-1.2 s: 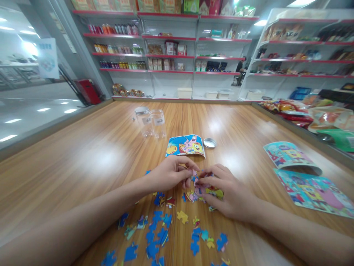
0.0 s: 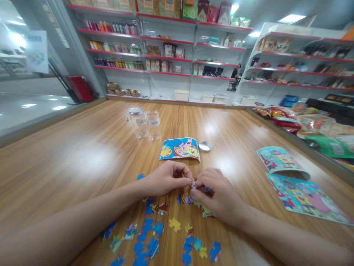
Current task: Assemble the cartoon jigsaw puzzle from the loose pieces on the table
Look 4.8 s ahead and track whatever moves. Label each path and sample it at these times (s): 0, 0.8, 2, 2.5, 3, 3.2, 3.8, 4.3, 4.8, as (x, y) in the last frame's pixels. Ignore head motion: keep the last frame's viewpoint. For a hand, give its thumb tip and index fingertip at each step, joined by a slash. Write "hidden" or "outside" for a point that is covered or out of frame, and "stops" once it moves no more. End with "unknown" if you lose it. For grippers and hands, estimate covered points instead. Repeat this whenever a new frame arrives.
pink puzzle piece: (194, 184) (197, 183) (195, 191) stops
left hand: (194, 183)/(191, 183) (184, 190)/(193, 190) (187, 198)/(194, 198) (188, 200)/(192, 201) stops
right hand: (194, 190)/(198, 193) (203, 184)/(201, 185) (202, 200)/(199, 198) (199, 212)/(197, 210) (196, 214)/(196, 206) (195, 215)/(195, 206) (207, 204)/(196, 200) (204, 207)/(196, 204) (208, 206)/(195, 208)

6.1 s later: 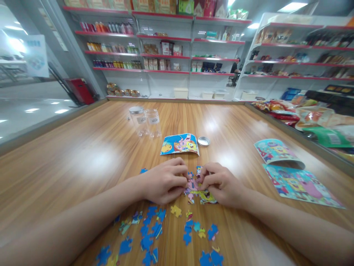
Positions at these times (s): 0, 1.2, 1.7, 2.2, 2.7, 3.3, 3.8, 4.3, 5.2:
pink and blue patterned puzzle piece: (137, 217) (137, 217) (137, 217) (137, 217) (137, 217) (137, 217) (137, 217) (137, 217) (176, 198)
left hand: (183, 190)/(188, 192) (182, 189)/(180, 192) (182, 189)/(182, 193) (183, 188)/(181, 194) (184, 186)/(185, 191) (136, 179)/(132, 174) (142, 184)/(139, 172) unknown
right hand: (208, 184)/(201, 192) (208, 184)/(201, 192) (208, 183)/(200, 192) (205, 184)/(197, 189) (204, 184)/(196, 189) (205, 182)/(198, 186) stops

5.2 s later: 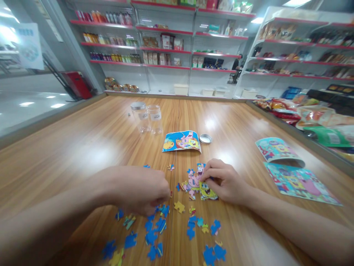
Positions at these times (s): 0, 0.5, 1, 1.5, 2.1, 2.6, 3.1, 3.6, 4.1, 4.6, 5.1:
pink and blue patterned puzzle piece: (180, 194) (199, 185) (199, 182) (198, 185) (197, 192) stops
left hand: (153, 203)/(152, 209) (198, 190)/(197, 187) (196, 193)/(199, 183) (195, 194)/(197, 183) (193, 193)/(198, 185) (192, 194)/(197, 185) (193, 194)/(199, 186) (189, 199)/(197, 201) (189, 198)/(197, 203) (188, 174)/(191, 176) (177, 157)/(177, 161)
right hand: (208, 179)/(201, 182) (203, 186)/(203, 188) (204, 183)/(207, 186) (203, 187)/(200, 182) (203, 195)/(200, 191) (204, 194)/(201, 192) (209, 190)/(203, 194) (212, 182)/(204, 182) (215, 195)/(203, 197) (211, 175)/(205, 176) (210, 176)/(204, 176)

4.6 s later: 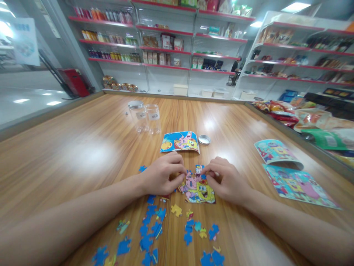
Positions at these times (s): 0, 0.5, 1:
left hand: (186, 176)/(189, 178) (175, 158)/(175, 162) (131, 183)/(127, 174)

